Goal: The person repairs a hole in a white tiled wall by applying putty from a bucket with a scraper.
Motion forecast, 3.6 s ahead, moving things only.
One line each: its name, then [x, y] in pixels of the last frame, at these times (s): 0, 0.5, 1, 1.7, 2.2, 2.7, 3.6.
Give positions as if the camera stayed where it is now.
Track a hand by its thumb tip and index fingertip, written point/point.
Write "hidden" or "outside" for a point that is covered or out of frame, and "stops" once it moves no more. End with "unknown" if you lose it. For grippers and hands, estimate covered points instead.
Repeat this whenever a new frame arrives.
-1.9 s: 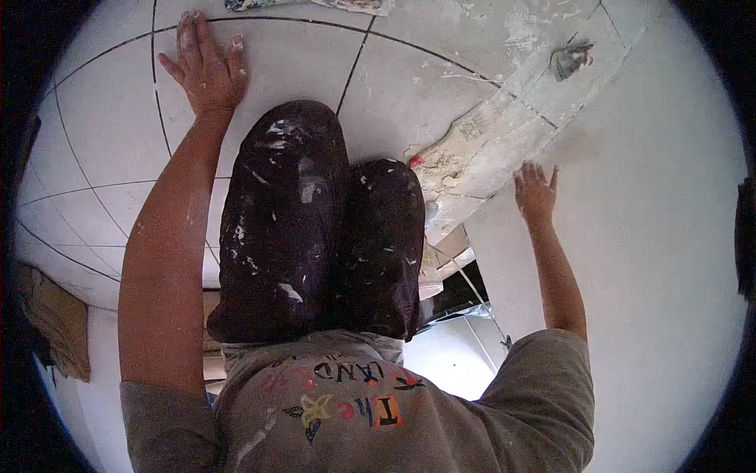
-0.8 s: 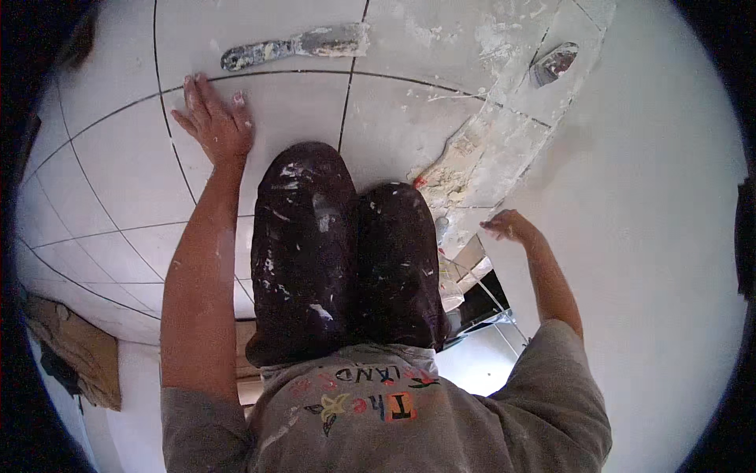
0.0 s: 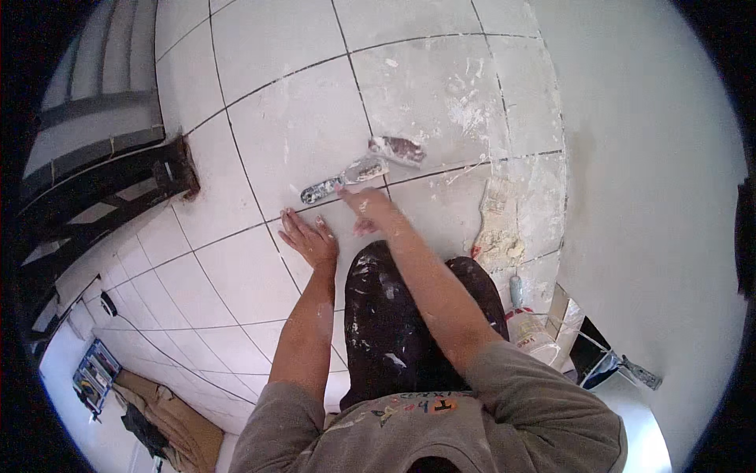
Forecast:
putty knife with paint-stained handle: [344, 181] [348, 210] [555, 260] [557, 257] [562, 234] [564, 237] [567, 211]
folded sandpaper piece with white smears: [398, 150] [398, 176] stops
right hand: [344, 182]/[362, 201] [352, 206]/[360, 212] [548, 264]/[555, 253] [553, 264]/[559, 251] [559, 249]/[564, 234] [563, 247]/[567, 233] [565, 228]/[569, 213]

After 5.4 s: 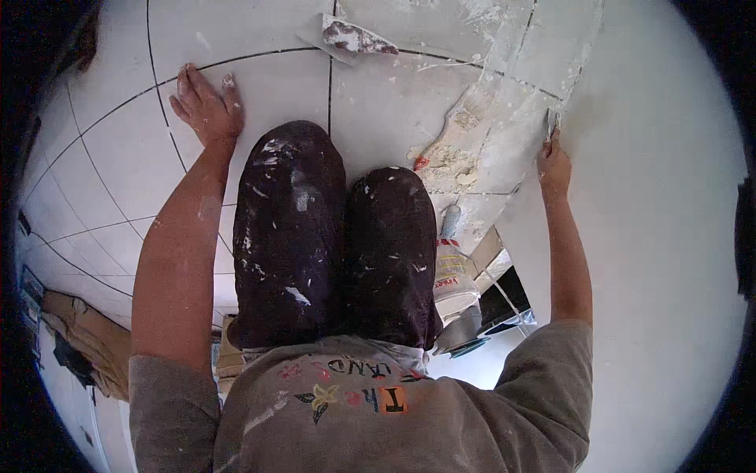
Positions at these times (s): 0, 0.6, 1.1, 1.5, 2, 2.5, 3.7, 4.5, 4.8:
putty knife with paint-stained handle: [552, 130] [565, 86] [596, 37] [589, 46] [589, 48] outside outside [519, 180] [498, 191]
left hand: [232, 77]/[191, 65] [227, 79]/[188, 69] [227, 75]/[188, 63] [227, 80]/[189, 67] [227, 77]/[191, 65] [225, 89]/[186, 74] [233, 91]/[191, 78] [234, 92]/[192, 77] [226, 91]/[186, 77]
right hand: [546, 144]/[557, 128] [552, 99]/[564, 91] [582, 48]/[590, 45] [581, 53]/[586, 56] [586, 58]/[592, 52] [604, 1]/[608, 2] outside [530, 189]/[529, 184] [497, 201]/[500, 196]

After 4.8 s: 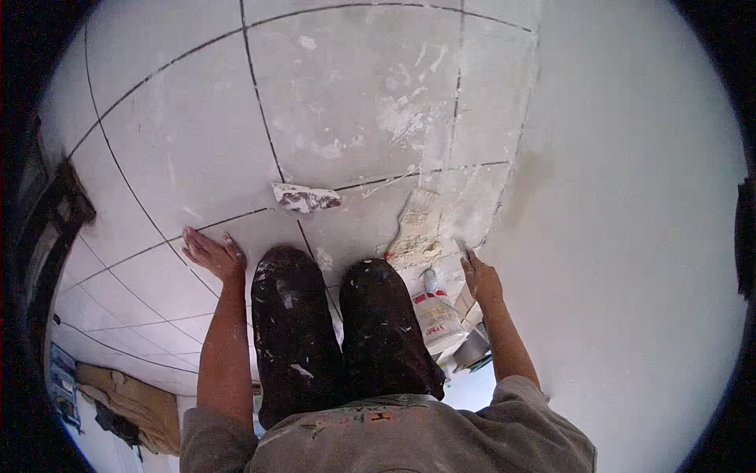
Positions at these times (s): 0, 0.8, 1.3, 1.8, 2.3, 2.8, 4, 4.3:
putty knife with paint-stained handle: [465, 252] [531, 56] [542, 12] outside outside outside outside outside
left hand: [226, 230]/[190, 227] outside outside outside outside outside outside outside
right hand: [463, 264]/[468, 254] [520, 75]/[521, 69] [533, 27]/[534, 22] outside outside outside [446, 18]/[484, 19] [438, 18]/[478, 17]

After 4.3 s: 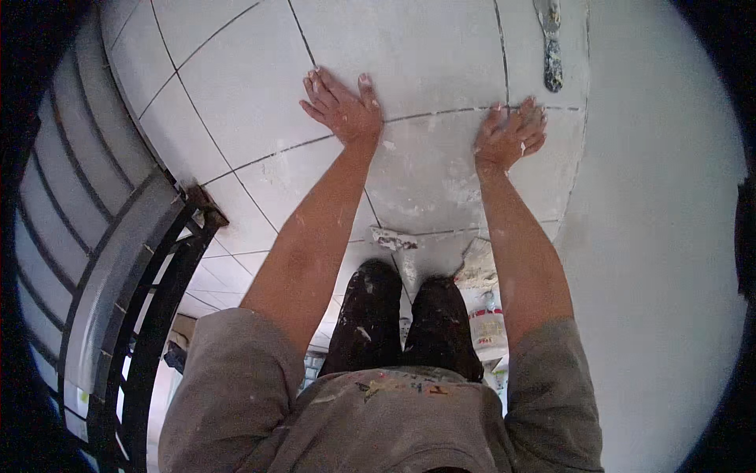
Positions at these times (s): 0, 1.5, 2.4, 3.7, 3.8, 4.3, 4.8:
left hand: [366, 84]/[320, 75] outside outside outside [277, 12]/outside [359, 145]/[374, 113] [327, 181]/[352, 97]
right hand: [496, 109]/[532, 104] [511, 92]/[542, 91] outside outside outside [506, 330]/[518, 328] [514, 346]/[513, 341]

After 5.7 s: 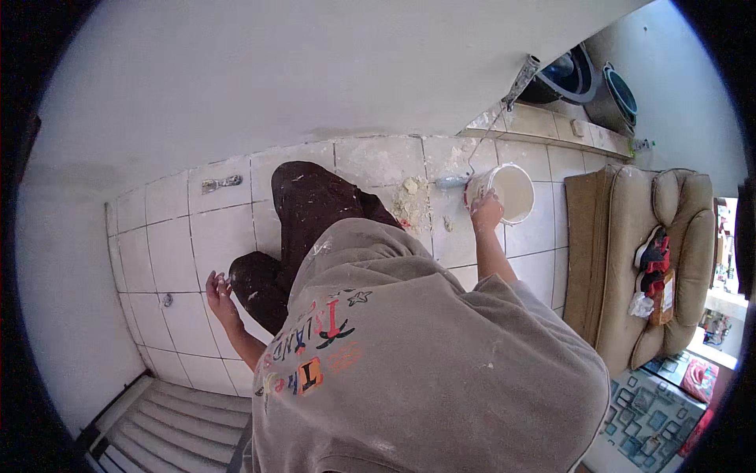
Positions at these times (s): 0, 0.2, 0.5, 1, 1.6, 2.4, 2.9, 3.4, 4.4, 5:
wide paintbrush with red-tipped handle: hidden hidden hidden hidden [394, 186] [520, 203] [519, 196] [528, 216] [524, 221] [518, 221]
left hand: [220, 279]/[213, 272] [212, 280]/[206, 272] [198, 276]/[190, 267] [200, 274]/[194, 264] [200, 315]/[194, 307] [200, 300]/[196, 293] [183, 296]/[178, 288] [192, 282]/[187, 273] [198, 277]/[194, 267] [197, 276]/[196, 266]
right hand: [479, 198]/[490, 192] [475, 198]/[493, 188] [465, 204]/[480, 184] [422, 222]/[422, 202] [407, 195]/[411, 195] [517, 203]/[517, 207] [526, 203]/[526, 208] [518, 232]/[527, 230] [518, 234]/[521, 235] [513, 238]/[516, 243]

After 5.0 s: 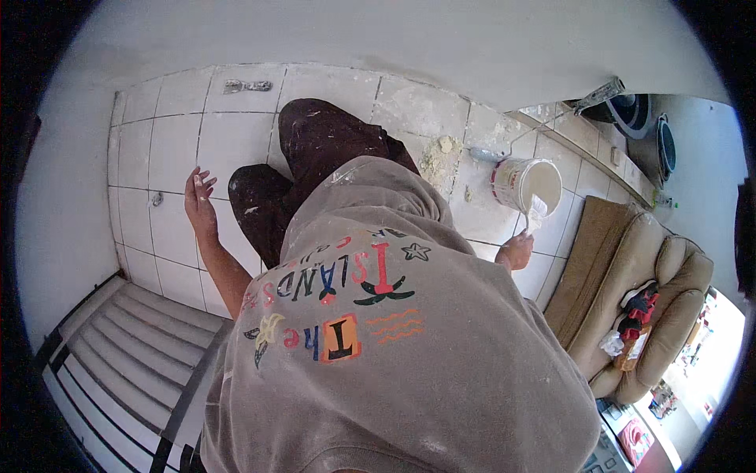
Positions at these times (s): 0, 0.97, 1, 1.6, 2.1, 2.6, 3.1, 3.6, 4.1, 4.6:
wide paintbrush with red-tipped handle: [535, 216] [544, 209] [547, 207] [288, 67] [194, 75] [164, 85] [172, 85] [172, 79] [171, 82] [170, 70]
left hand: [197, 177]/[198, 167] [202, 185]/[203, 177] [205, 183]/[206, 175] [214, 193]/[209, 192] [167, 154]/[157, 160] [170, 151]/[162, 160] [168, 150]/[159, 158] stops
right hand: [526, 231]/[526, 236] [537, 221]/[542, 230] [539, 218]/[542, 227] [302, 81]/[316, 78] [199, 77]/[209, 76] [168, 88]/[170, 78] [177, 86]/[176, 79] [179, 81]/[181, 72] [177, 82]/[179, 74] [173, 76]/[182, 75]

